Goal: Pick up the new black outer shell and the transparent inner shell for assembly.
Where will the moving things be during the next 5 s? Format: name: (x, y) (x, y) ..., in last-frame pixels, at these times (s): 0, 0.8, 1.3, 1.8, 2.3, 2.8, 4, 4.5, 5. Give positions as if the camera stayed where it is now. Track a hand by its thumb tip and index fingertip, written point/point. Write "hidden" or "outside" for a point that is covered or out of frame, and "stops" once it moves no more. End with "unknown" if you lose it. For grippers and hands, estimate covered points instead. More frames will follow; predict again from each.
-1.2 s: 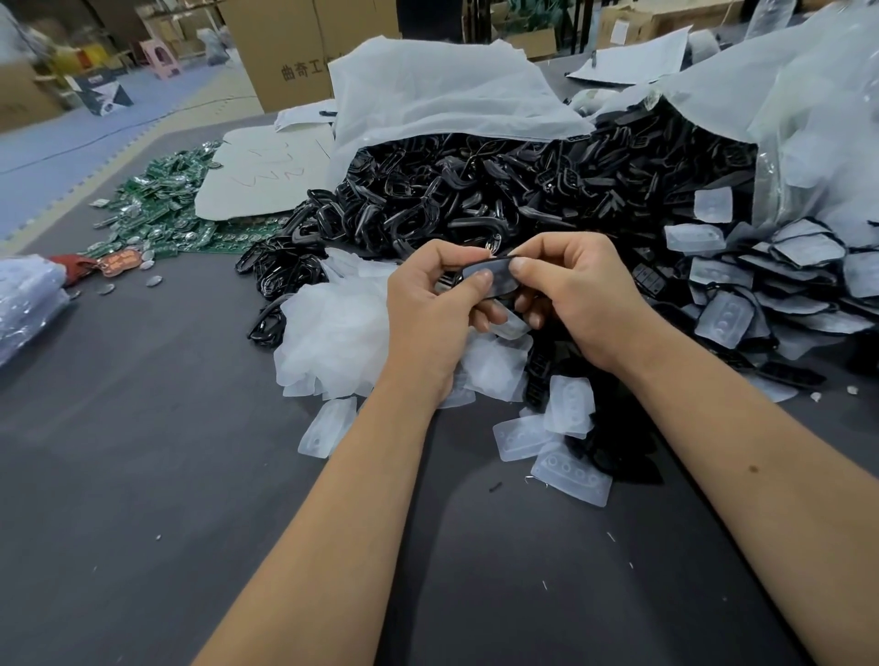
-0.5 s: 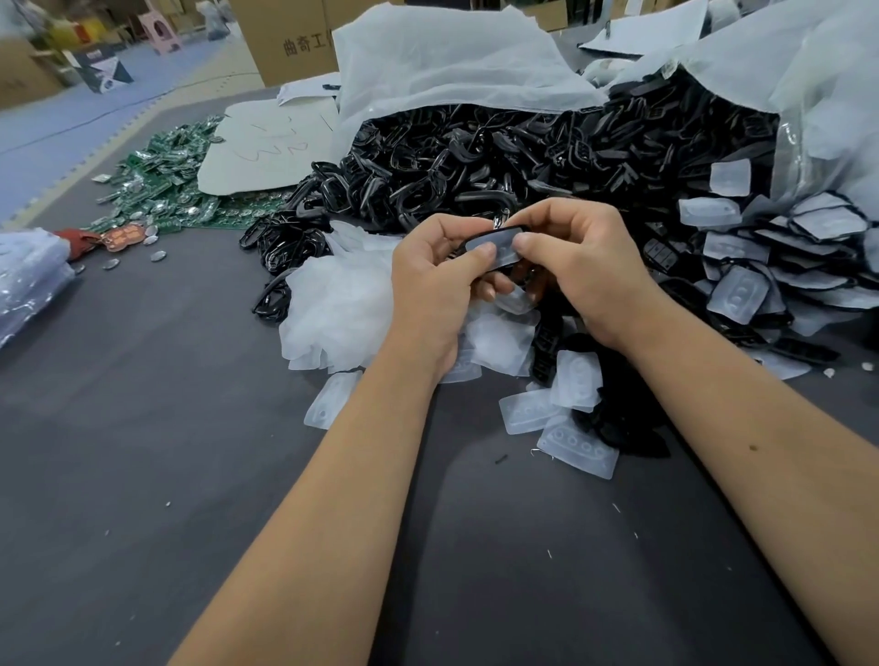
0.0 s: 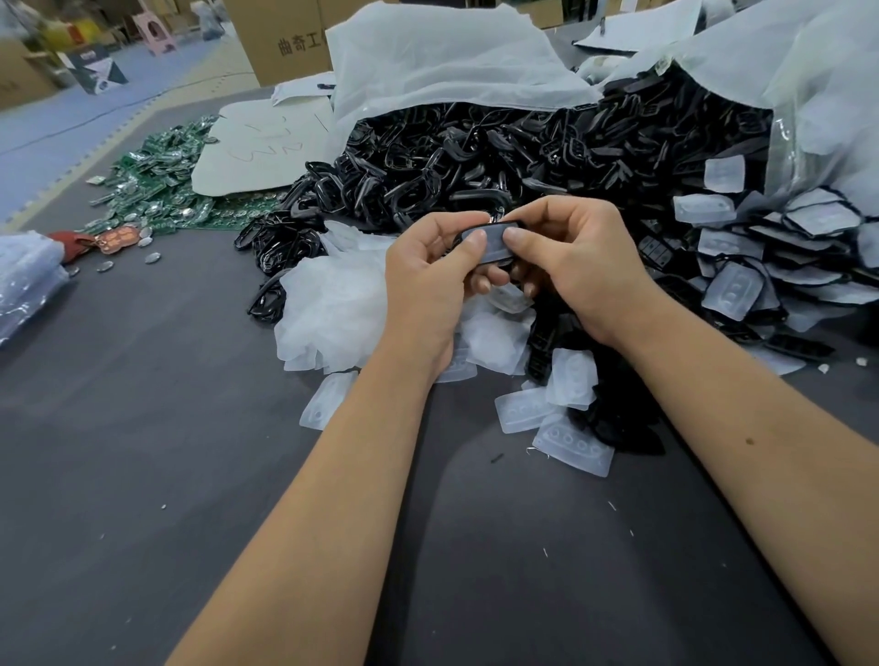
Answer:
black outer shell with transparent insert: (490, 243) (485, 215) (490, 212) (491, 224) (485, 231) (494, 217) (506, 257) (524, 244) hidden
left hand: (476, 245)/(485, 230) (461, 215)/(476, 218) (480, 233)/(485, 226) (479, 244)/(486, 225) (473, 232)/(477, 224) (469, 218)/(478, 214) (492, 248)/(493, 257) (507, 239)/(508, 246) (795, 158)/(769, 171)
right hand: (511, 237)/(504, 234) (505, 222)/(499, 223) (509, 222)/(502, 226) (512, 238)/(502, 210) (505, 240)/(500, 216) (517, 237)/(513, 212) (512, 242)/(529, 249) (533, 232)/(545, 239) outside

